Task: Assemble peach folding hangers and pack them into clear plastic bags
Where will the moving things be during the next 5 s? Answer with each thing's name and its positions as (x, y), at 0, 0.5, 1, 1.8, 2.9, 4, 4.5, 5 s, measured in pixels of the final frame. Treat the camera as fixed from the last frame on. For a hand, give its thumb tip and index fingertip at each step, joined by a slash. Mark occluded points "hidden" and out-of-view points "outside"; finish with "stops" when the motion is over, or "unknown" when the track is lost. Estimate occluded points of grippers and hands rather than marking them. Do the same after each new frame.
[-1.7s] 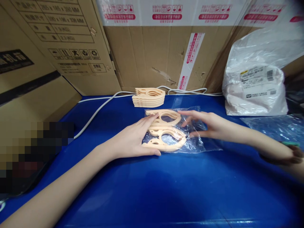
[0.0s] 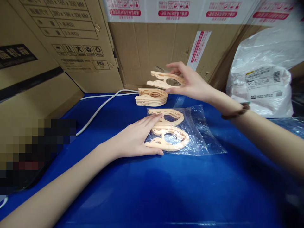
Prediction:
clear plastic bag of peach hangers: (182, 132) (184, 131) (186, 131) (181, 129) (179, 129) (179, 124) (186, 128) (175, 124)
peach folding hanger: (166, 80) (208, 113) (221, 116) (208, 126) (186, 127) (169, 122) (170, 119) (168, 119)
left hand: (165, 156)/(162, 115) (165, 155)/(162, 116) (165, 155)/(163, 116) (165, 155)/(161, 116) (165, 155)/(162, 116) (166, 145)/(166, 117) (182, 170)/(186, 137) (186, 177)/(189, 142)
right hand: (166, 92)/(166, 69) (207, 125)/(209, 98) (219, 127)/(221, 92) (211, 138)/(208, 103) (199, 137)/(193, 109) (191, 125)/(186, 109) (197, 118)/(194, 105) (189, 115)/(182, 101)

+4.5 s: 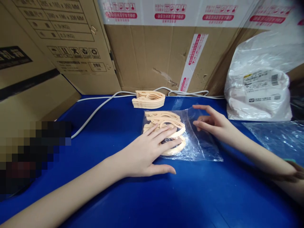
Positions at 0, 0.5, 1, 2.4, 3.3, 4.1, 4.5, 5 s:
clear plastic bag of peach hangers: (179, 135) (167, 131) (164, 129) (181, 106) (188, 106) stops
clear plastic bag: (279, 141) (279, 141) (279, 141) (279, 141) (279, 141) (242, 147) (168, 171) (173, 149)
left hand: (177, 176)/(183, 141) (181, 183)/(185, 147) (177, 174)/(179, 151) (167, 151)/(170, 142) (167, 150)/(169, 141) (164, 147)/(168, 139) (152, 128)/(159, 127) (148, 131)/(153, 122)
right hand: (194, 121)/(191, 108) (185, 119)/(178, 105) (170, 134)/(164, 120) (180, 108)/(178, 99) (188, 83)/(186, 89) (230, 176)/(215, 147) (174, 202)/(159, 190) (178, 146)/(169, 132)

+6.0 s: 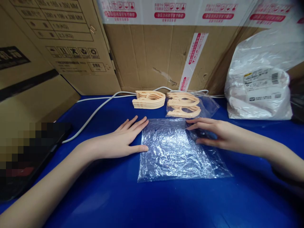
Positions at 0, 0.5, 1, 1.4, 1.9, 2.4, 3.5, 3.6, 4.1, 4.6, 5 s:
clear plastic bag: (178, 149) (178, 151) (175, 148) (175, 153) (175, 153) (175, 153) (188, 164) (189, 165) (177, 156) (174, 158) (172, 156)
left hand: (149, 148)/(148, 121) (149, 157)/(148, 120) (150, 155)/(150, 120) (153, 166)/(155, 122) (156, 167)/(156, 120) (162, 161)/(160, 122) (173, 172)/(174, 126) (174, 174)/(175, 127) (166, 165)/(166, 121) (166, 169)/(163, 119) (163, 162)/(159, 119)
right hand: (197, 141)/(187, 131) (193, 136)/(203, 141) (189, 156)/(174, 133) (184, 174)/(167, 141) (183, 175)/(168, 134) (183, 174)/(166, 138) (178, 181)/(156, 155) (176, 187)/(155, 156) (181, 167)/(167, 136) (179, 170)/(163, 148) (188, 164)/(171, 146)

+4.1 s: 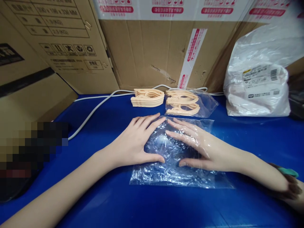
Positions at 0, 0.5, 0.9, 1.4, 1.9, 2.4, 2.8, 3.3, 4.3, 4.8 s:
clear plastic bag: (176, 154) (173, 156) (172, 153) (171, 151) (169, 150) (169, 153) (172, 154) (173, 154) (175, 156) (171, 155)
peach folding hanger: hidden hidden hidden hidden hidden hidden (147, 93) (147, 93) (155, 86) (233, 130)
left hand: (166, 163)/(165, 119) (165, 166)/(162, 117) (162, 160)/(158, 117) (154, 131)/(145, 108) (138, 116)/(141, 117) (140, 117)/(141, 117) (140, 117)/(141, 117) (141, 118)/(140, 116) (140, 119)/(141, 118) (139, 119)/(142, 120)
right hand: (180, 165)/(165, 134) (179, 167)/(162, 146) (187, 162)/(170, 144) (207, 159)/(190, 148) (209, 158)/(189, 143) (208, 150)/(193, 141) (173, 98)/(165, 86) (148, 101)/(141, 72) (158, 97)/(149, 74) (233, 143)/(216, 118)

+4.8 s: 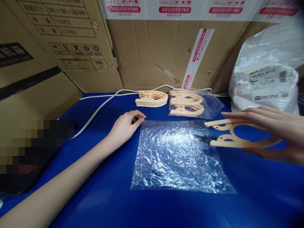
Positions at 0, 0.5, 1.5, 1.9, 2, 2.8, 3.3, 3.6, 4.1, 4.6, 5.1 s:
clear plastic bag: (175, 155) (175, 153) (177, 153) (175, 153) (175, 153) (174, 153) (173, 153) (174, 148) stops
peach folding hanger: (240, 133) (210, 139) (191, 137) (180, 136) (180, 136) (165, 133) (162, 133) (161, 129) stops
left hand: (143, 119)/(145, 120) (143, 119)/(145, 119) (144, 119)/(146, 120) (158, 137)/(157, 122) (161, 148)/(161, 125) (162, 147)/(160, 123) (162, 147)/(160, 124) (161, 141)/(162, 122) (160, 135)/(158, 114) (159, 138)/(155, 111) (159, 138)/(156, 112)
right hand: (239, 146)/(222, 119) (211, 149)/(197, 125) (204, 148)/(196, 120) (194, 145)/(188, 121) (195, 145)/(189, 121) (190, 140)/(186, 122) (188, 143)/(182, 123) (198, 125)/(190, 110) (156, 93)/(151, 74) (151, 100)/(146, 83) (152, 104)/(145, 88)

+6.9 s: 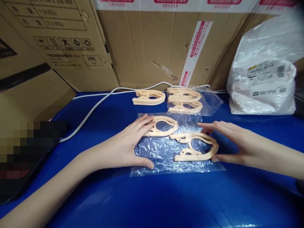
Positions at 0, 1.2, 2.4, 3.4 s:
peach folding hanger: (195, 147) (167, 150) (161, 150) (161, 151)
right hand: (211, 158)/(197, 126) (207, 152)/(187, 134) (198, 141)/(178, 123) (157, 93)/(155, 73)

